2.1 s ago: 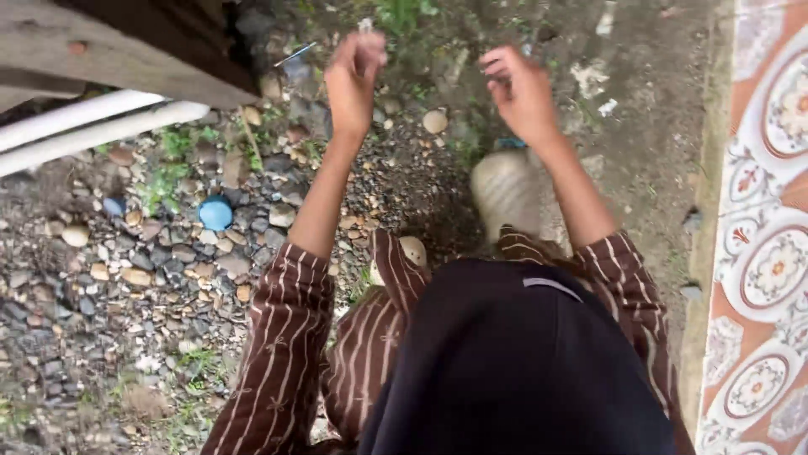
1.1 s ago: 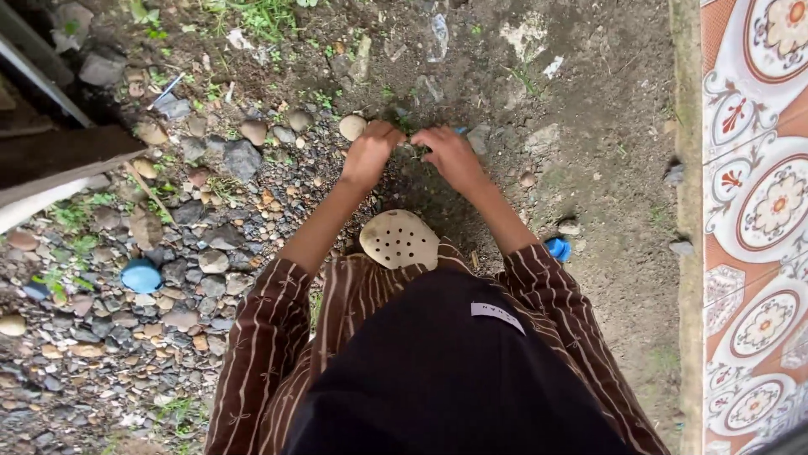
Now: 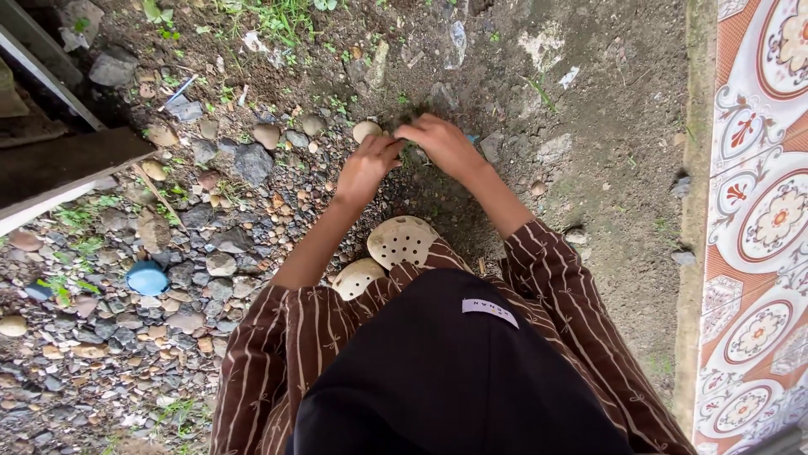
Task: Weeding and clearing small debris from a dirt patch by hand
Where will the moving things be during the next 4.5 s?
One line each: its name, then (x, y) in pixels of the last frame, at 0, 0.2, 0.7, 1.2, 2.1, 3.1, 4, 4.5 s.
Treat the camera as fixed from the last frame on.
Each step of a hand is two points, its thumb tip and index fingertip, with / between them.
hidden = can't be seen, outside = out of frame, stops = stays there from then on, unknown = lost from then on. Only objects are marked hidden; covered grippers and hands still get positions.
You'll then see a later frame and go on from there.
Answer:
small green weed tuft: (404, 139) (421, 114) hidden hidden hidden hidden hidden hidden
leafy green weed: (69, 272) (69, 272) (69, 272) (69, 272) (69, 272) (83, 267) (49, 254) outside
left hand: (397, 163)/(399, 150) (387, 158)/(399, 150) (352, 152)/(361, 151) (279, 148)/(259, 124) (283, 174)/(270, 158) (171, 220)/(166, 216) (150, 197)/(131, 188) (91, 270)/(85, 270)
right hand: (419, 141)/(396, 130) (420, 120)/(414, 93) (397, 112)/(379, 88) (345, 120)/(303, 111) (314, 164)/(289, 153) (223, 230)/(199, 237) (234, 217)/(208, 217) (237, 207)/(214, 207)

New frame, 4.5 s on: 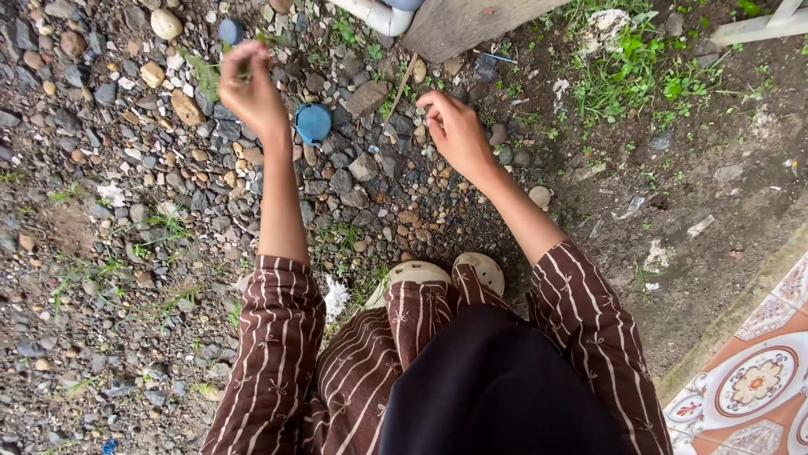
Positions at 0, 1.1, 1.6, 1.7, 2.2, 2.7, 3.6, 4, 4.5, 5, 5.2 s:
green weed clump: (343, 30) (198, 42) hidden hidden hidden hidden hidden hidden hidden hidden hidden
green weed sprig: hidden hidden (298, 38) (298, 38) (336, 61) hidden hidden hidden hidden hidden hidden
left hand: (267, 48)/(269, 44) (273, 61)/(284, 48) (300, 90)/(306, 73) (293, 96)/(301, 79) (344, 98)/(355, 90) (350, 68)/(363, 62) (413, 104)/(434, 86) (392, 92)/(425, 71) (398, 85)/(408, 87) (400, 71)/(398, 73) (403, 94)/(406, 93)
right hand: (428, 122)/(421, 106) (429, 137)/(421, 120) (422, 145)/(414, 128) (422, 146)/(414, 131) (419, 143)/(412, 127) (426, 141)/(421, 124) (518, 118)/(544, 87) (497, 124)/(514, 93) (494, 129)/(510, 100) (490, 133)/(506, 104) (486, 135)/(502, 105)

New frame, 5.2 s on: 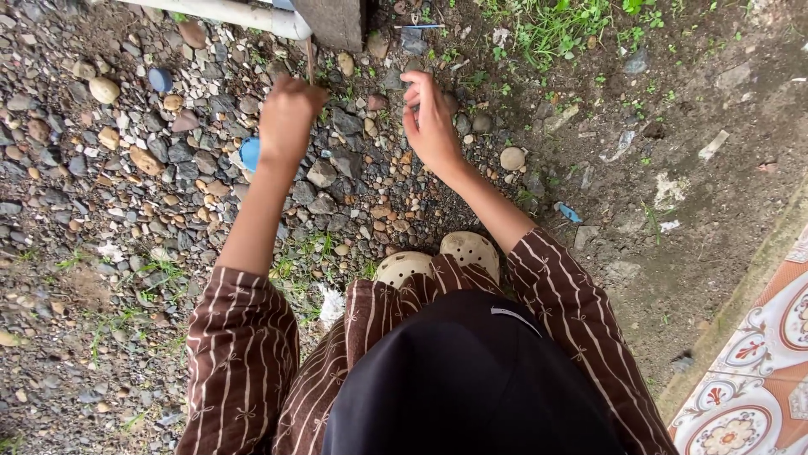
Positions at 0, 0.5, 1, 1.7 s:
left hand: (313, 99)/(316, 97) (304, 120)/(335, 89) (310, 107)/(323, 102) (325, 105)/(340, 98)
right hand: (411, 111)/(407, 77) (414, 118)/(413, 86) (409, 121)/(404, 89) (429, 125)/(429, 94)

